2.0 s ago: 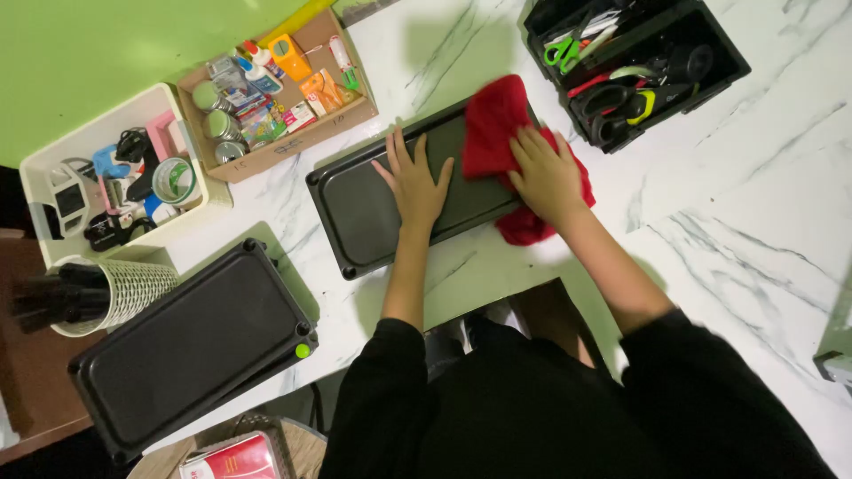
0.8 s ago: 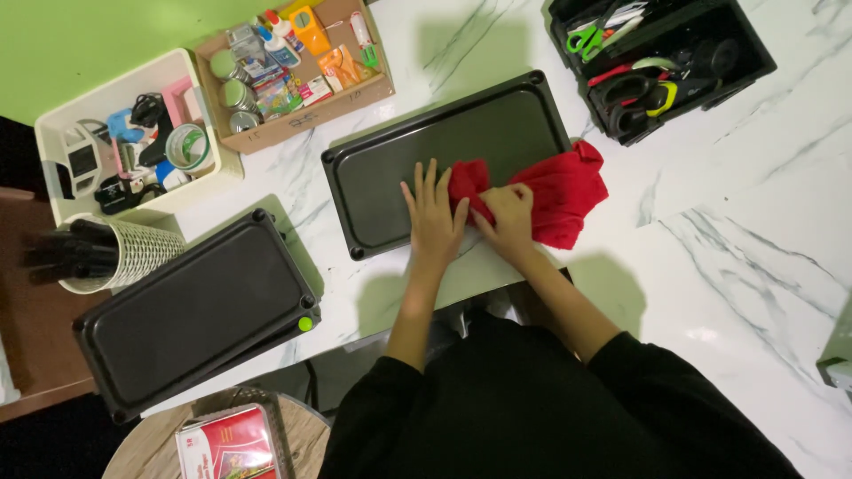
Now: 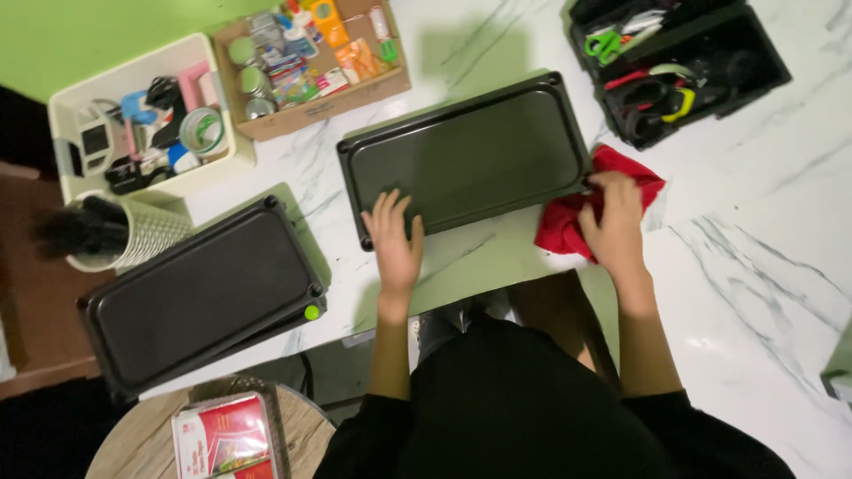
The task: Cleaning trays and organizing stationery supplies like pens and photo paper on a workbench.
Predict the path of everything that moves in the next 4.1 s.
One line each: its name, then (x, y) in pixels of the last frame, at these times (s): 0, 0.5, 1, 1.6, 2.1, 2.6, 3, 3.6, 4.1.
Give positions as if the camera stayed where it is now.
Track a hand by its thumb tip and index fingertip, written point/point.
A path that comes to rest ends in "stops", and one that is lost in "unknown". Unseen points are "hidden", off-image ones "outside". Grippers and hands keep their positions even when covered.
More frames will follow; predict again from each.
red cloth: (599, 202) (621, 205) stops
plain black tray: (463, 160) (419, 164) (404, 176) (404, 176) (404, 176) (404, 176) hidden hidden hidden
plain black tray: (200, 295) (200, 295) (178, 314) (210, 307) (210, 299) (366, 204) (414, 167) stops
left hand: (417, 218)/(407, 200) (367, 252)/(347, 235) (294, 289)/(283, 274) (203, 368)/(197, 357) (187, 376)/(185, 369) (273, 301)/(245, 284) (320, 260)/(307, 244) (323, 259)/(311, 244) (327, 256)/(313, 240)
right hand: (587, 208)/(594, 178) (522, 195)/(543, 161) (405, 262)/(396, 241) (313, 287)/(323, 270) (332, 269)/(336, 259) (501, 206)/(499, 201) (536, 165)/(532, 160) (526, 164)/(532, 153) (525, 167)/(532, 151)

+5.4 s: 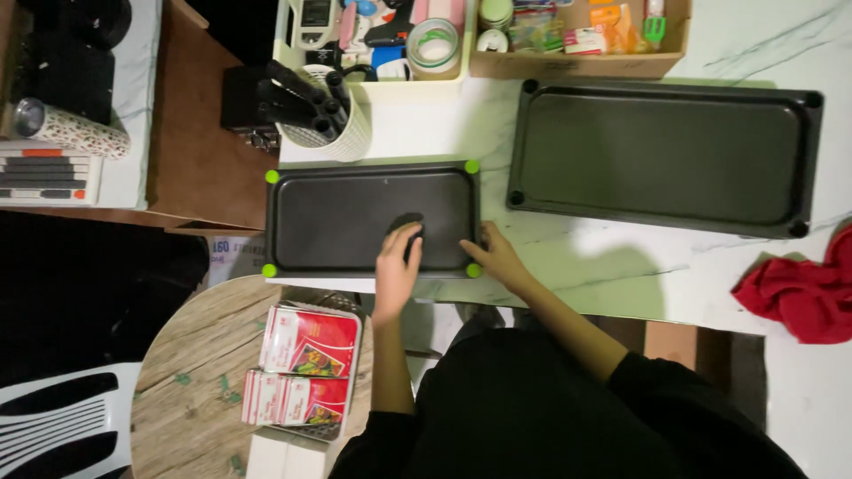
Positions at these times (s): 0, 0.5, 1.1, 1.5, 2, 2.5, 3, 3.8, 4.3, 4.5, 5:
plain black tray: (663, 157) (663, 157) (663, 157) (663, 157) (662, 152) (656, 143) (647, 147) (480, 206) (413, 216) stops
black tray with green corners: (373, 220) (394, 238) (384, 221) (379, 220) (487, 270) stops
left hand: (417, 239)/(416, 226) (408, 229)/(411, 218) (441, 238)/(443, 223) (440, 241)/(442, 229) (520, 189)/(507, 157) (534, 182)/(519, 169) (517, 180)/(506, 161) (363, 270)/(351, 250) (301, 256)/(288, 239) (303, 256)/(288, 241) (327, 216)/(306, 194)
right hand: (463, 244)/(478, 226) (495, 238)/(492, 220) (482, 239)/(487, 222) (515, 229)/(511, 229) (726, 232)/(729, 222) (775, 205)/(821, 189) (798, 208)/(818, 191) (608, 207)/(614, 177) (511, 230)/(526, 201) (508, 228)/(523, 197) (434, 201)/(425, 162)

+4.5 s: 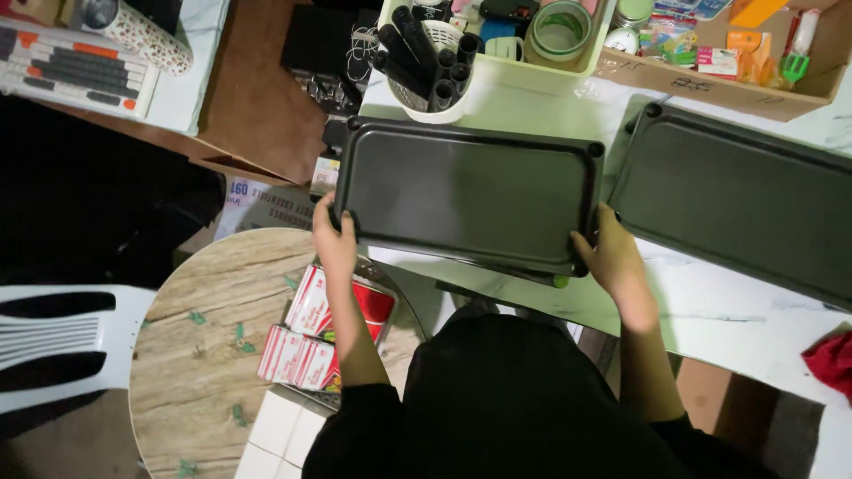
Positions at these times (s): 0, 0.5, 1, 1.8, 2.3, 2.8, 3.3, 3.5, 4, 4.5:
plain black tray: (467, 196) (479, 202) (486, 202) (465, 190) (472, 194) (685, 212) (782, 165) (784, 164) (763, 176) (771, 186)
black tray with green corners: (546, 277) (546, 277) (546, 277) (546, 277) (546, 277) (546, 277) (546, 277) (546, 277) (546, 277) (478, 167)
cream mesh basket: (430, 75) (430, 75) (466, 72) (485, 55) stops
bunch of black tubes: (423, 59) (423, 59) (458, 61) (484, 41) stops
left hand: (345, 214)/(333, 194) (395, 178)/(378, 148) (460, 119)/(408, 70) (396, 160)/(368, 125) (346, 197)/(330, 182) (530, 206)/(524, 164) (620, 133)/(620, 101) (619, 126)/(623, 92) (603, 153)/(602, 117) (580, 162)/(581, 139)
right hand: (573, 235)/(597, 206) (518, 190)/(522, 144) (487, 120)/(507, 38) (574, 180)/(605, 142) (596, 214)/(619, 190) (833, 267)/outside outside outside outside (735, 217)/(739, 197)

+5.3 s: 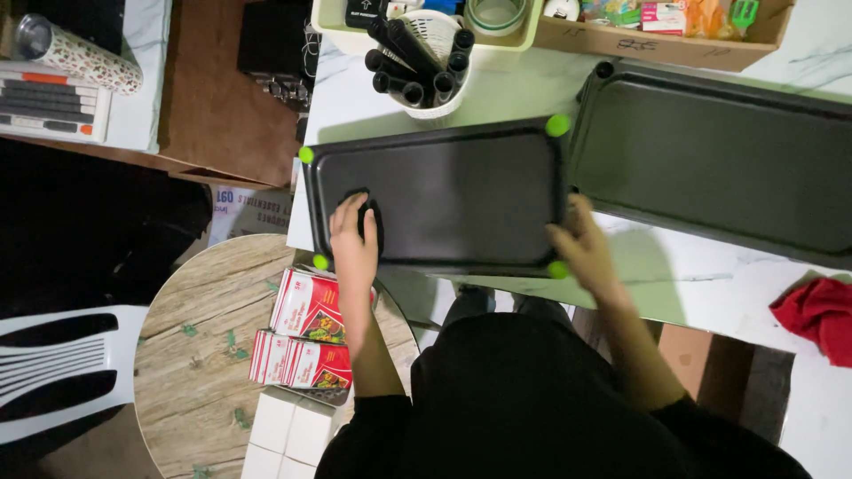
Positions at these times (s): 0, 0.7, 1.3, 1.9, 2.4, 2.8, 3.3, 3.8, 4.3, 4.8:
black tray with green corners: (435, 197) (760, 159) (779, 128) (800, 127) (849, 143) stops
cream mesh basket: (426, 64) (426, 64) (426, 64) (426, 64) (426, 64) (456, 44) (618, 68) (737, 96) (801, 118) (807, 141)
bunch of black tubes: (418, 60) (418, 60) (418, 60) (418, 60) (418, 60) (452, 43) (666, 92) (817, 114) outside outside
left hand: (368, 212)/(363, 195) (538, 162)/(538, 129) (573, 142)/(569, 103) (568, 145)/(562, 100) (468, 108)/(428, 77) (468, 101)/(447, 96) (600, 140)/(600, 129) (699, 174)/(697, 154) (737, 192)/(744, 169) (753, 208)/(763, 195)
right hand: (553, 234)/(565, 202) outside outside outside (758, 150)/(816, 99) (626, 170)/(649, 123) (609, 165)/(695, 94) (699, 151)/(820, 103) (745, 174)/outside (769, 174)/outside

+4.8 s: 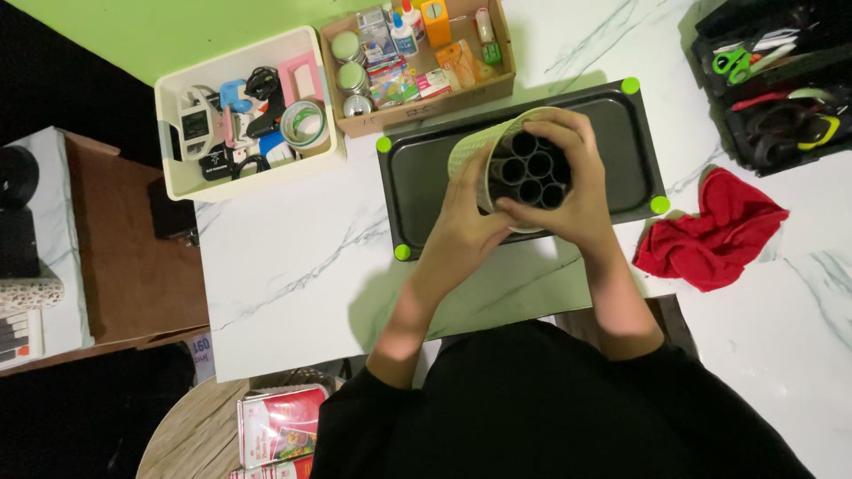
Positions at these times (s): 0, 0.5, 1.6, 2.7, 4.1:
cream mesh basket: (513, 170) (513, 166) (423, 154) (467, 167) (367, 207)
bunch of black tubes: (530, 169) (531, 168) (594, 140) (560, 167) (551, 164)
single black tube: hidden hidden (451, 155) (495, 173) hidden
left hand: (514, 226)/(510, 217) (511, 225)/(505, 218) (429, 216)/(420, 208) (472, 231)/(460, 220) (391, 271)/(375, 270)
right hand: (503, 202)/(530, 129) (512, 178)/(532, 144) (664, 102)/(682, 96) (582, 146)/(582, 131) (511, 200)/(528, 150)

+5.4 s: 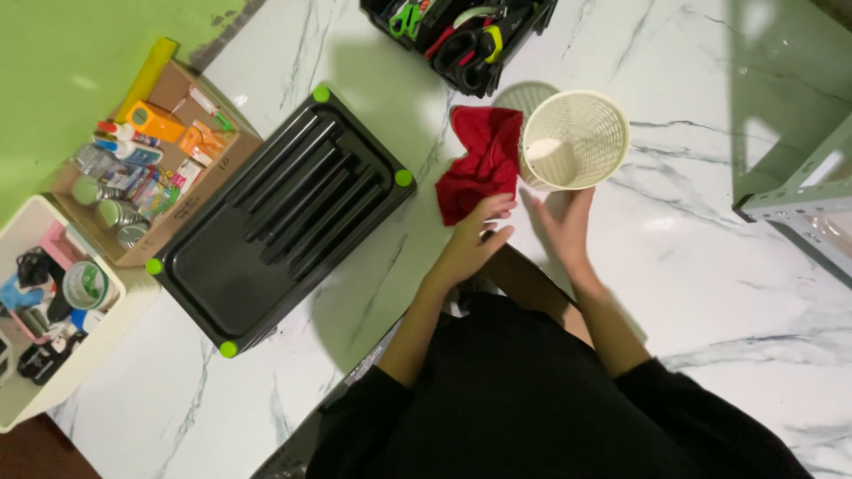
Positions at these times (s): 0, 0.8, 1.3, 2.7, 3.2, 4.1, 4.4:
red cloth: (482, 162) (482, 162) (482, 162) (482, 162) (491, 183) (521, 127) (521, 127)
black tray with green corners: (280, 221) (318, 216) (265, 363) (158, 404) stops
cream mesh basket: (571, 141) (604, 146) stops
bunch of black tubes: (306, 194) (340, 194) (277, 334) (173, 383) stops
black tool caddy with scissors: (461, 33) (461, 33) (461, 33) (461, 33) (461, 33) (439, 36) (445, 42)
left hand: (512, 233)/(513, 201) (314, 307)/(325, 296) (271, 465)/(276, 459) (321, 371)/(336, 360) (419, 224)/(431, 221) (388, 79)/(401, 89) (393, 77)/(398, 89)
right hand: (532, 201)/(583, 167) (423, 183)/(421, 170) (334, 329)/(331, 304) (350, 312)/(341, 272) (480, 222)/(464, 204) (464, 98)/(479, 77) (470, 105)/(483, 82)

